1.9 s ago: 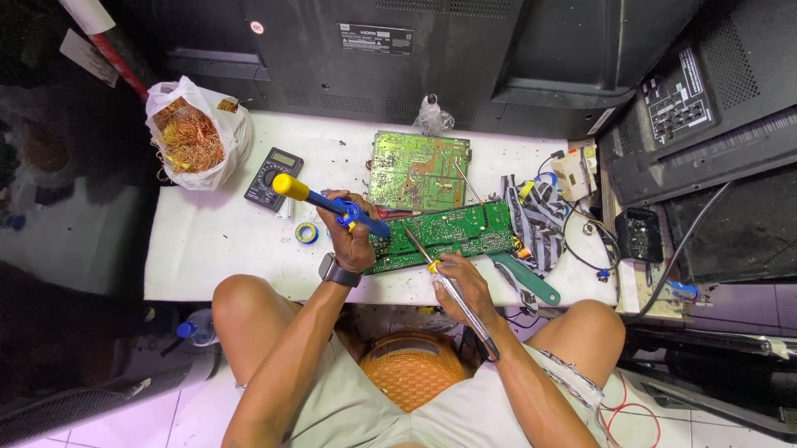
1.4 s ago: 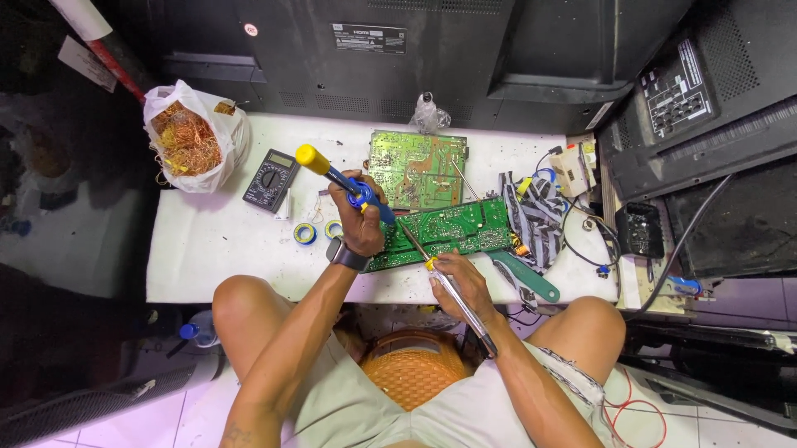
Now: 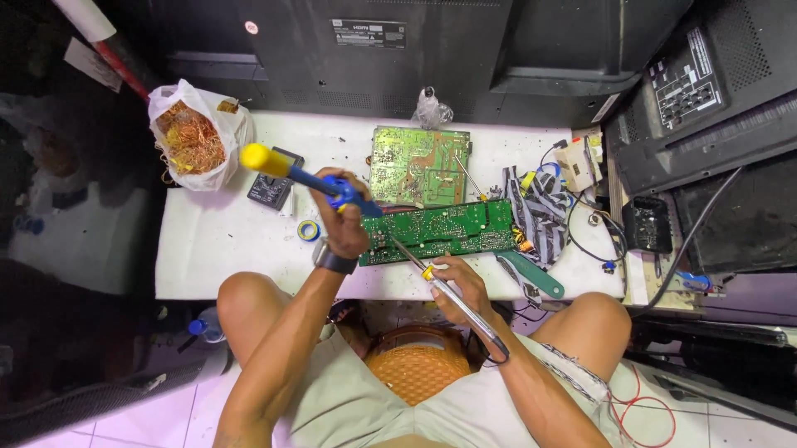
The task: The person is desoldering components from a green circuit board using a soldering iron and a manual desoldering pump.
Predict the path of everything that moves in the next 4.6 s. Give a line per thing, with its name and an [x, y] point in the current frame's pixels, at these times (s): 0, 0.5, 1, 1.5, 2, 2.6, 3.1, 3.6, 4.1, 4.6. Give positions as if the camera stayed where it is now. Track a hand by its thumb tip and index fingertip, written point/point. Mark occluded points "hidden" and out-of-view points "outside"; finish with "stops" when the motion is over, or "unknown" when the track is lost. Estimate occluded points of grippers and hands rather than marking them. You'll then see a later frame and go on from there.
blue and yellow desoldering pump: [334, 190] [358, 219] [375, 251] [410, 330] [423, 354] [351, 238] [338, 233] [350, 240] [345, 236] [342, 237]
soldering iron with yellow collar: [440, 284] [464, 264] [506, 251] [515, 304] [500, 320] [480, 271] [443, 273] [447, 268] stops
left hand: [355, 201]/[345, 172] [373, 236]/[357, 218] [377, 262]/[382, 237] [400, 319]/[408, 316] [472, 355]/[474, 349] [386, 231]/[373, 227] [360, 230]/[359, 224] [370, 238]/[368, 228] [367, 236]/[367, 228] [363, 236]/[363, 228]
right hand: [434, 288]/[434, 274] [457, 267]/[461, 252] [499, 252]/[509, 235] [518, 311]/[513, 288] [501, 322]/[497, 301] [468, 270]/[473, 250] [435, 276]/[438, 261] [439, 271]/[443, 255] stops

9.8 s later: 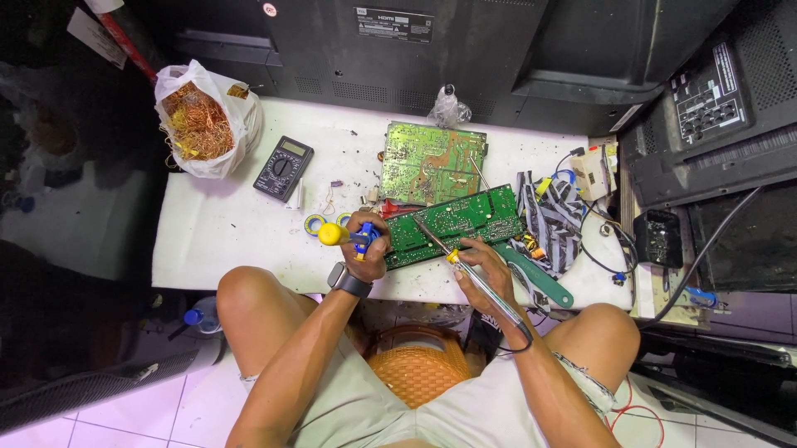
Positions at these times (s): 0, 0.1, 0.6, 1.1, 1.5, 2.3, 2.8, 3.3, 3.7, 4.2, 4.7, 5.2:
blue and yellow desoldering pump: [360, 238] [360, 238] [359, 239] [358, 238] [359, 238] [360, 236] [363, 236] [362, 233] [365, 237] [366, 238] [364, 236] [362, 198]
left hand: [382, 237]/[380, 228] [382, 237]/[381, 228] [383, 237]/[380, 229] [383, 237]/[380, 229] [382, 238]/[380, 228] [385, 233]/[380, 226] [386, 234]/[382, 227] [385, 234]/[383, 225] [389, 236]/[387, 227] [389, 234]/[387, 226] [386, 236]/[385, 227] [389, 209]/[378, 183]

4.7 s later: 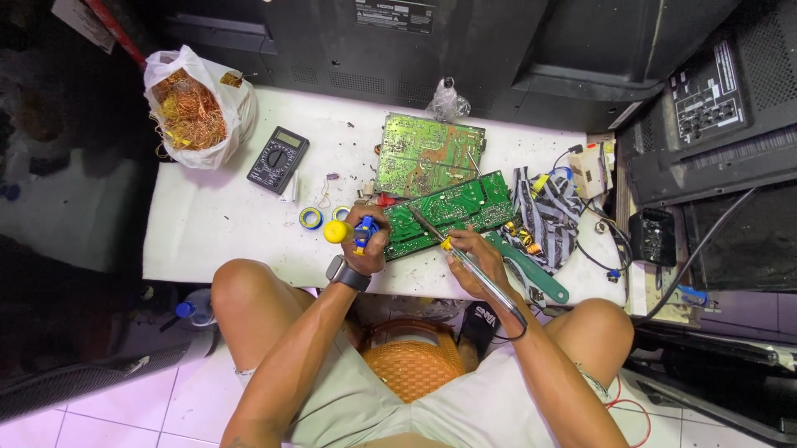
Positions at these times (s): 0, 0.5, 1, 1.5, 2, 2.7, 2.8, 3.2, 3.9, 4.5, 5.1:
blue and yellow desoldering pump: [360, 231] [360, 193] [378, 167] [391, 166] [343, 173] [371, 219] [374, 221] [369, 238] [374, 243] [383, 244] [380, 227]
soldering iron with yellow collar: [460, 256] [456, 256] [456, 255] [456, 256] [463, 262] [540, 276] [540, 278] [520, 269] [501, 256] [494, 239] [501, 243]
long green circuit board: [441, 217] [441, 217] [441, 217] [441, 217] [441, 217] [439, 220] [443, 220] [437, 230] [447, 239] stops
left hand: [383, 231]/[382, 222] [386, 205]/[375, 178] [389, 181]/[389, 148] [402, 178]/[406, 151] [371, 179]/[362, 165] [377, 241]/[373, 213] [378, 244]/[377, 214] [381, 266]/[377, 235] [390, 279]/[382, 242] [391, 274]/[390, 240] [399, 254]/[389, 215]
right hand: [448, 257]/[452, 245] [445, 257]/[451, 244] [445, 258]/[450, 244] [444, 259]/[449, 247] [452, 264]/[457, 251] [528, 273]/[550, 256] [528, 276]/[550, 261] [507, 265]/[527, 251] [483, 261]/[485, 248] [463, 250]/[479, 236] [469, 250]/[481, 239]

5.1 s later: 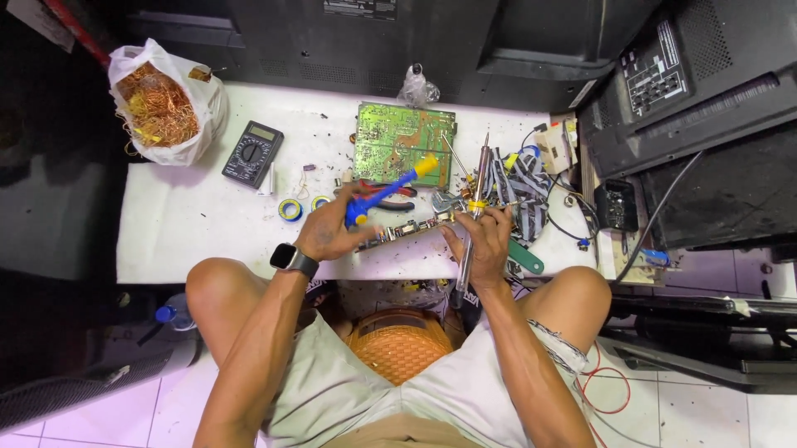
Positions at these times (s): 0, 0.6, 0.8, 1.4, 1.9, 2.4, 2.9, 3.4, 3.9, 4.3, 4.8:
blue and yellow desoldering pump: [359, 210] [343, 190] [343, 192] [286, 167] stops
soldering iron with yellow collar: [476, 217] [471, 212] [471, 211] [460, 208] [461, 205] [481, 226] [471, 226] [389, 213] stops
long green circuit board: [430, 224] [429, 222] [431, 222] [425, 221] [429, 216] [432, 213] [352, 126] [272, 96] [380, 134] [424, 210] [422, 232]
screwdriver with yellow and black handle: [464, 172] [464, 172] [464, 172] [464, 172] [464, 172] [464, 172] [464, 172] [464, 172] [464, 172] [462, 171] [528, 162]
left hand: [379, 233]/[367, 197] [349, 199]/[330, 165] [339, 218]/[330, 190] [319, 191]/[300, 158] [385, 229]/[392, 210] [381, 230]/[390, 211] [312, 188]/[295, 167] [270, 174]/[248, 161] [334, 195]/[314, 173] [367, 225]/[371, 211] [366, 240]/[368, 211]
right hand: [446, 227]/[457, 214] [445, 225]/[455, 209] [444, 224]/[455, 207] [438, 218]/[447, 200] [439, 219]/[448, 195] [452, 240]/[465, 218] [458, 243]/[461, 218] [406, 225]/[377, 207] [428, 211]/[414, 190] [467, 197]/[472, 185] [526, 179]/[533, 169]

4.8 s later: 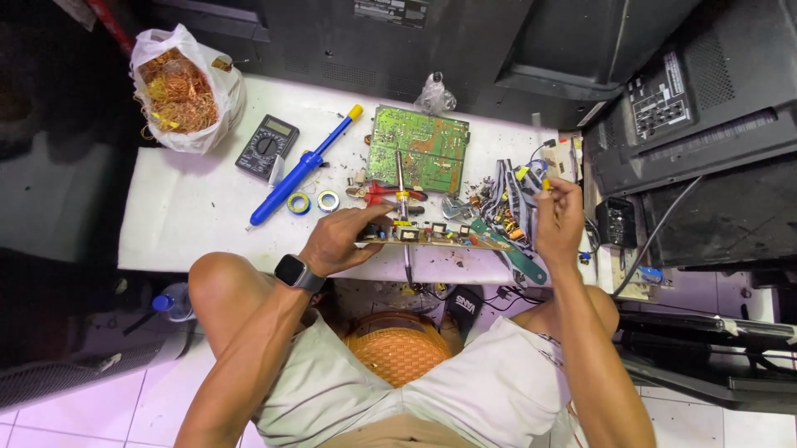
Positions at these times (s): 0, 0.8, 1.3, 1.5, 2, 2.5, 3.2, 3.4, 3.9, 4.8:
long green circuit board: [436, 235] [440, 244] [435, 246] [435, 243] [435, 246] [440, 250] [443, 247] [443, 246] [438, 243] [409, 208]
screwdriver with yellow and black handle: [544, 174] [486, 259] [466, 255] [464, 262] [468, 268] [452, 266] [439, 272] [441, 275] [453, 263] [345, 146]
left hand: [383, 239]/[389, 211] [401, 255]/[407, 243] [401, 261]/[404, 247] [402, 258]/[404, 247] [398, 259]/[400, 252] [391, 266]/[406, 246] [396, 265]/[413, 250] [395, 263]/[413, 244] [402, 256]/[422, 243] [373, 234]/[374, 201]
right hand: [542, 191]/[549, 181] [495, 271]/[489, 263] [482, 269]/[478, 266] [483, 281]/[473, 271] [484, 284]/[472, 274] [466, 276]/[459, 273] [455, 282]/[444, 280] [465, 288]/[453, 281] [444, 272]/[443, 254] [463, 149]/[465, 137]

